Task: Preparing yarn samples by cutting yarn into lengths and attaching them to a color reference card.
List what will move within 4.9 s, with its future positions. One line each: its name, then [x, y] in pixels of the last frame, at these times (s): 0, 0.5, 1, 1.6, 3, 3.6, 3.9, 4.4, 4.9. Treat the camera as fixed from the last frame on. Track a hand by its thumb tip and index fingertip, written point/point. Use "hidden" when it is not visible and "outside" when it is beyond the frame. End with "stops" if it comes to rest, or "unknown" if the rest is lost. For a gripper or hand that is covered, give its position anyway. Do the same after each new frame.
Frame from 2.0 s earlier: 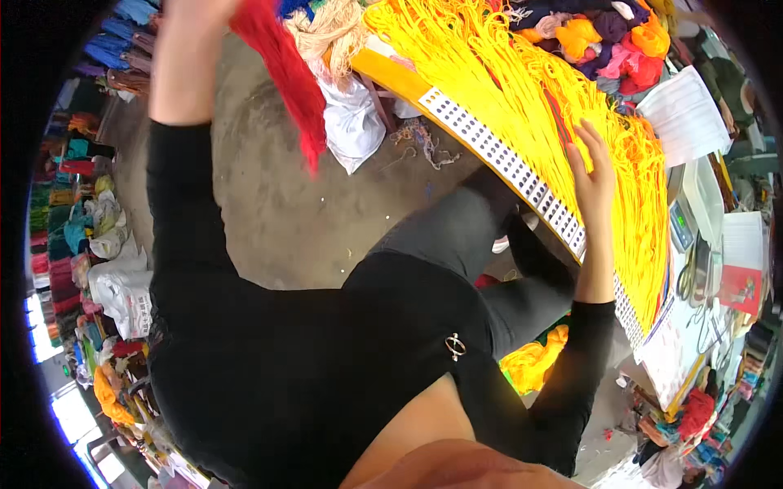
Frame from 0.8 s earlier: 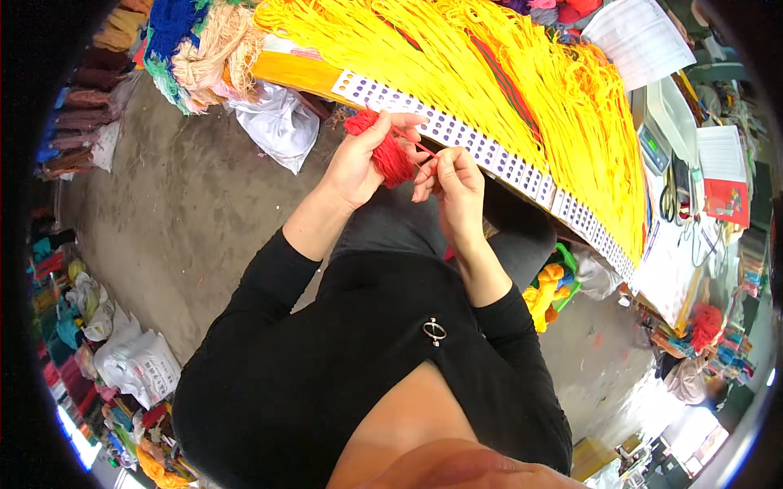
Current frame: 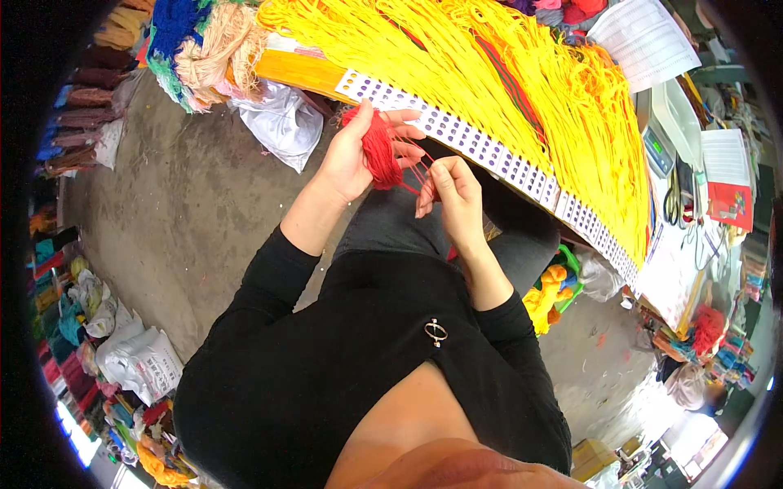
red yarn bundle: [378, 149] [380, 146] [379, 135] [278, 120] outside outside outside outside outside
left hand: [363, 101]/[414, 115] [350, 91]/[423, 113] [391, 112]/[421, 119] [200, 73]/[219, 53] outside outside outside outside outside
right hand: [436, 164]/[429, 175] [428, 169]/[422, 178] [431, 173]/[426, 183] [683, 285]/[675, 290] [489, 105]/[490, 110] stops

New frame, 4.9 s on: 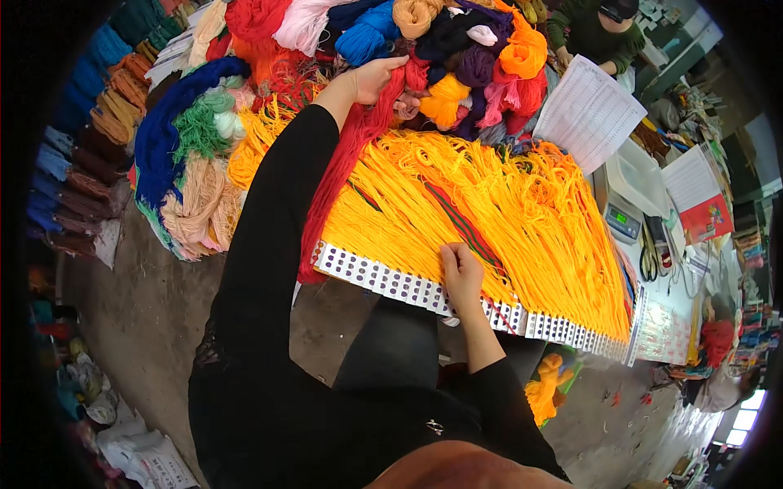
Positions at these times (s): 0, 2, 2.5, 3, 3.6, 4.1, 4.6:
red yarn bundle: [355, 141] [294, 278] [267, 255] [251, 235] [311, 149] [278, 179] [231, 202]
left hand: [409, 58]/[427, 79] [319, 236]/[326, 236] [263, 204]/[274, 203] [235, 169]/[238, 168] [349, 90]/[352, 88] [319, 86]/[323, 101] [189, 82]/[206, 91]
right hand: [444, 249]/[447, 251] [332, 232]/[336, 238] [329, 239]/[334, 242] [329, 233]/[333, 244] [323, 241]/[329, 246] stops

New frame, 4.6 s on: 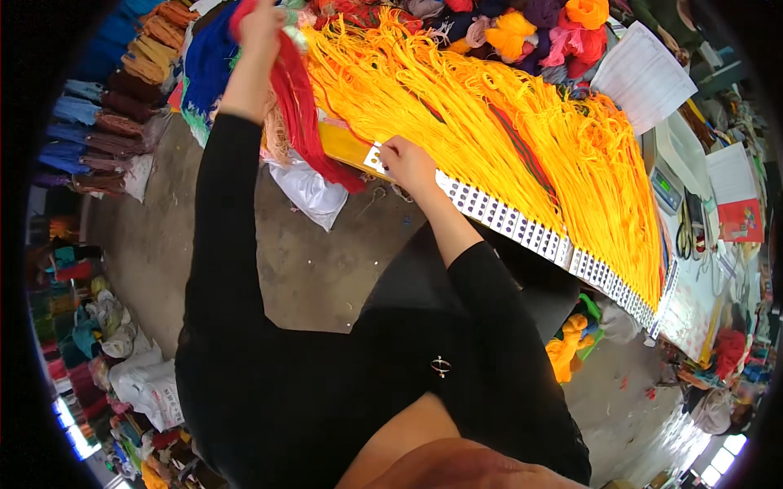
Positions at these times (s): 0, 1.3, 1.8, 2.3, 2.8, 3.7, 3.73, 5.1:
red yarn bundle: [295, 104] [383, 210] [365, 216] [317, 207] [366, 194] [346, 180] [343, 173] [384, 187]
left hand: outside/[280, 2] [372, 166]/[406, 170] [363, 172]/[384, 203] [303, 151]/[321, 142] [387, 150]/[394, 154] [377, 139]/[372, 147] [368, 128]/[362, 136] [381, 139]/[398, 147]
right hand: [388, 148]/[391, 150] [431, 199]/[421, 209] [446, 220]/[447, 222] [570, 217]/[564, 212] [406, 150]/[407, 157] [405, 151]/[404, 159] [405, 151]/[404, 160] [417, 178]/[410, 185]

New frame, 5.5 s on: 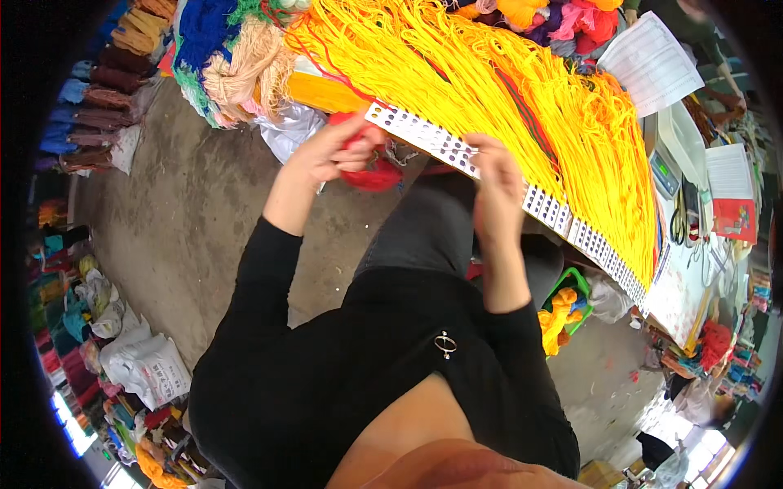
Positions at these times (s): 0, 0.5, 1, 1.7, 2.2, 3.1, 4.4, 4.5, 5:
red yarn bundle: [367, 165] [317, 144] [380, 149] [330, 134] [297, 103] [393, 141] [388, 152] [392, 151] [364, 146]
white perforated color reference card: [470, 156] [470, 156] [489, 170] [483, 164] [482, 165] [487, 168] [496, 172] stops
left hand: [355, 112]/[366, 133] [328, 92]/[348, 91] [400, 112]/[403, 117] [370, 86]/[385, 80] [266, 25]/[272, 32] [401, 99]/[428, 115] [414, 116]/[412, 124] stops
right hand: [487, 157]/[484, 158] [502, 149]/[502, 142] [414, 113]/[415, 119] [410, 113]/[410, 121] [412, 114]/[407, 122] [412, 128]/[408, 131] [421, 117]/[422, 123] stops

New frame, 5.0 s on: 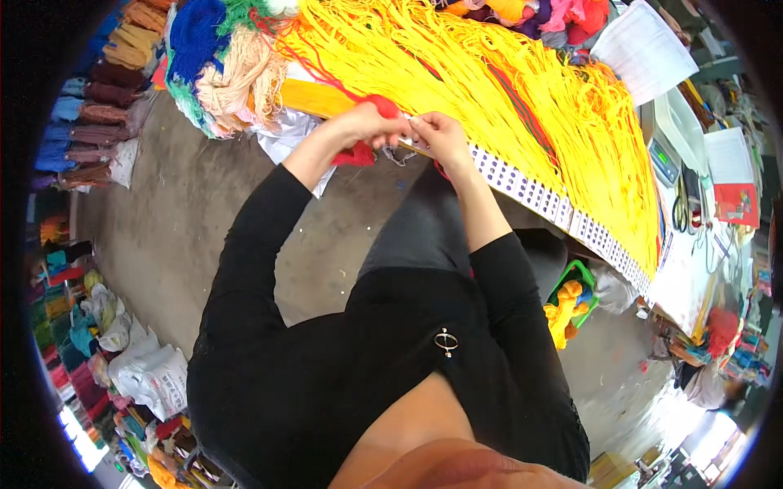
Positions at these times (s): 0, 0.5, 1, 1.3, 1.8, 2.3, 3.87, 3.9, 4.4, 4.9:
red yarn bundle: [357, 152] [322, 133] [387, 148] [386, 147] [388, 149] [314, 159] [317, 122] [313, 118] [373, 151] [373, 139]
left hand: [402, 117]/[400, 125] [299, 61]/[312, 67] [390, 100]/[417, 115] [387, 97]/[406, 110] [391, 101]/[401, 111] [259, 92]/[284, 71] [314, 54]/[318, 57] [292, 46]/[297, 48] [380, 115]/[406, 121] [375, 108]/[397, 118]
right hand: [413, 119]/[412, 126] [412, 122]/[408, 128] [415, 132]/[406, 138] [424, 136]/[415, 144] [427, 138]/[419, 145] [633, 228]/[622, 237] [426, 124]/[422, 136] [425, 124]/[421, 135] [385, 143]/[381, 143] [399, 137]/[395, 146]

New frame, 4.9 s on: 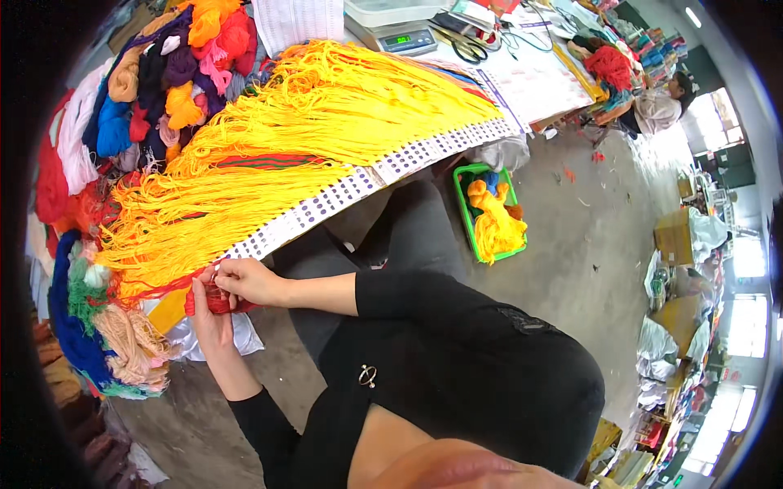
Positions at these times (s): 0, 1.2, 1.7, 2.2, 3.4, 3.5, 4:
red yarn bundle: [213, 298] [220, 302] [192, 302] [211, 353] [214, 301] [199, 314] [183, 311]
left hand: [192, 282]/[210, 269] [191, 279]/[201, 274] [190, 277]/[206, 276] [146, 366]/[145, 344] [190, 262]/[195, 258] [165, 273]/[169, 255] [126, 291]/[130, 284]
right hand: [219, 282]/[224, 289] [232, 264]/[235, 278] [237, 281]/[244, 287] [487, 109]/[483, 123] [241, 245]/[250, 245] stops

